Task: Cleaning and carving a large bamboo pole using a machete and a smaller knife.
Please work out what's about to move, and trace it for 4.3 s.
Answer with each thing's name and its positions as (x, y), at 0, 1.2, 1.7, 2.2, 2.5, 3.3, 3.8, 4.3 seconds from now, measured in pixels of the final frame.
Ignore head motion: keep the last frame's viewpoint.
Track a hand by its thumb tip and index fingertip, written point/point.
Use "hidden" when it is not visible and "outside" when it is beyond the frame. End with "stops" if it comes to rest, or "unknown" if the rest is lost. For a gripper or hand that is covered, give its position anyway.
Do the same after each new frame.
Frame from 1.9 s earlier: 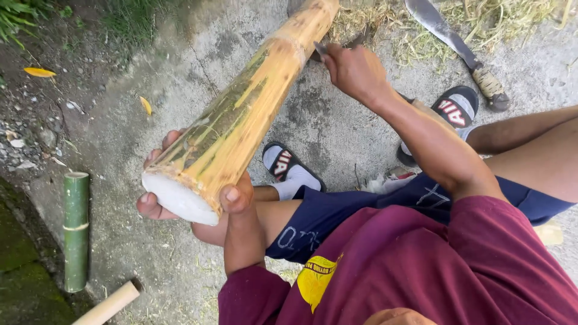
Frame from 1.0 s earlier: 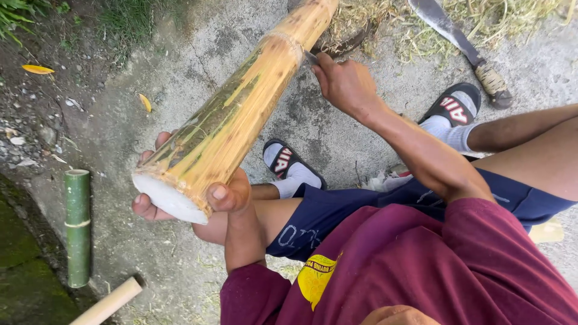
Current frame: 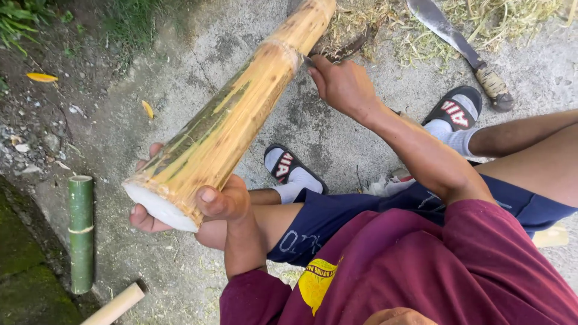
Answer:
large peeled bamboo pole: (239, 110) (234, 114) (226, 119) outside outside (316, 55) (324, 51) (320, 56)
small wooden-handled knife: (376, 101) (399, 65) (388, 78) (433, 75) (461, 74) (414, 87) (407, 79) (416, 42)
left hand: (199, 185)/(130, 198) (186, 202)/(128, 200) (176, 192)/(101, 200) outside outside (328, 68)/(300, 64) (338, 125)/(330, 111) (330, 139)/(318, 122)
right hand: (313, 72)/(316, 63) (335, 35)/(344, 39) (329, 41)/(332, 44) (411, 34)/(410, 36) (447, 32)/(443, 33) (365, 59)/(374, 53) (345, 52)/(347, 49) (341, 50)/(348, 42)

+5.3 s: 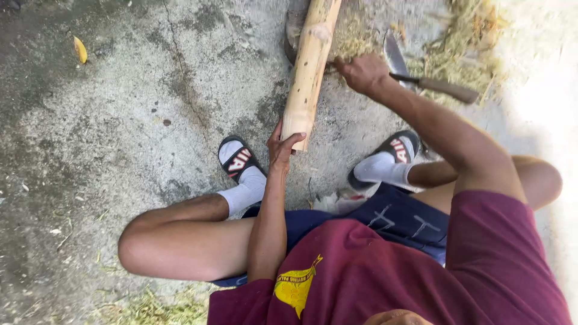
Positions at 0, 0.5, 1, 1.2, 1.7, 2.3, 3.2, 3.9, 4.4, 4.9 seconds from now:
small wooden-handled knife: (402, 79) (402, 69) (398, 74) (403, 68) (402, 71) (405, 68) (407, 69) (403, 70) (408, 61) (405, 66)
right hand: (343, 66)/(334, 55) (343, 49)/(344, 44) (338, 57)/(338, 42) (354, 57)/(342, 42) (348, 54)/(341, 41) (351, 55)/(342, 40) (353, 58)/(342, 49) (345, 58)/(340, 44) (352, 53)/(343, 39) (348, 58)/(342, 40)

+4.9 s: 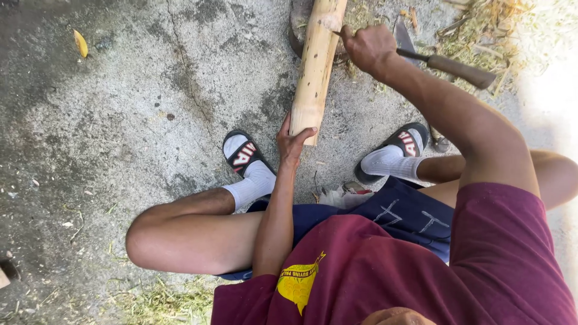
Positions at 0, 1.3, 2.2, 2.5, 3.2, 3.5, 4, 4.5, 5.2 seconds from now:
small wooden-handled knife: (413, 56) (410, 58) (407, 66) (408, 73) (404, 80) (403, 76) (405, 82) (403, 86) (397, 104)
right hand: (353, 48)/(346, 28) (352, 48)/(345, 29) (350, 53)/(345, 38) (352, 59)/(343, 46) (344, 68)/(334, 51) (350, 61)/(343, 50) (347, 67)/(340, 53) (346, 72)/(333, 53) (342, 91)/(332, 75)

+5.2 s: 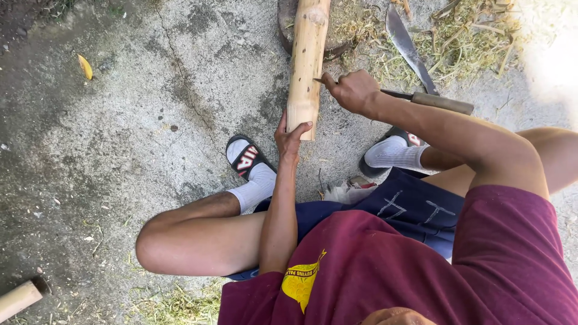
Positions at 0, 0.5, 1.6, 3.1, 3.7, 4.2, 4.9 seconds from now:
small wooden-handled knife: (394, 94) (397, 93) (394, 82) (391, 79) (391, 89) (395, 86) (389, 96)
right hand: (337, 87)/(326, 72) (341, 88)/(328, 72) (338, 69)/(323, 54) (331, 70)/(325, 56) (332, 77)/(317, 67) (338, 74)/(327, 62) (329, 85)/(321, 72)

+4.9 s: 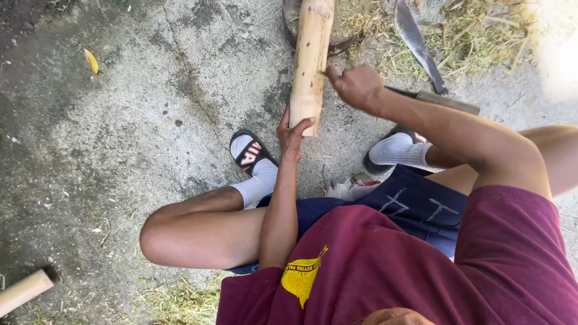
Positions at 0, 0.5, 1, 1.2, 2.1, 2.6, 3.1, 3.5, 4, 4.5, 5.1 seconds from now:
small wooden-handled knife: (400, 92) (402, 100) (402, 89) (401, 100) (398, 101) (402, 68) (402, 73) (404, 65) (406, 68) (403, 75) (408, 53)
right hand: (338, 80)/(329, 66) (342, 91)/(328, 75) (345, 81)/(334, 64) (343, 95)/(327, 78) (341, 92)/(326, 75) (343, 52)/(338, 41) (343, 59)/(330, 43) (344, 50)/(342, 39) (346, 55)/(339, 43) (340, 63)/(334, 49) (345, 41)/(338, 27)

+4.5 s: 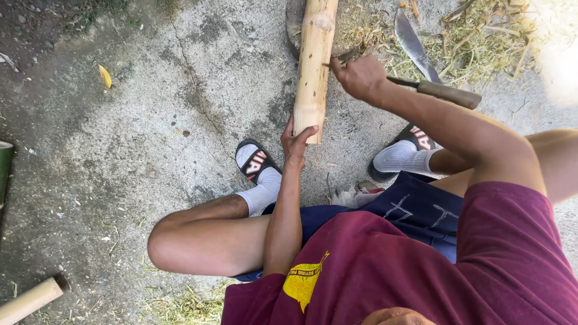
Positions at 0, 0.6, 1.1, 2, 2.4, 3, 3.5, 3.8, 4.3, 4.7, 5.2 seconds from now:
small wooden-handled knife: (403, 83) (407, 62) (406, 69) (398, 83) (392, 59) (384, 73) (386, 72) (389, 83) (392, 68) (389, 91) (387, 86)
right hand: (341, 72)/(336, 59) (345, 52)/(339, 39) (345, 61)/(332, 46) (339, 70)/(327, 56) (339, 58)/(322, 40) (339, 59)/(342, 53) (340, 60)/(340, 51) (340, 78)/(338, 74) (343, 61)/(343, 54) (342, 88)/(336, 84) (339, 78)/(334, 73)

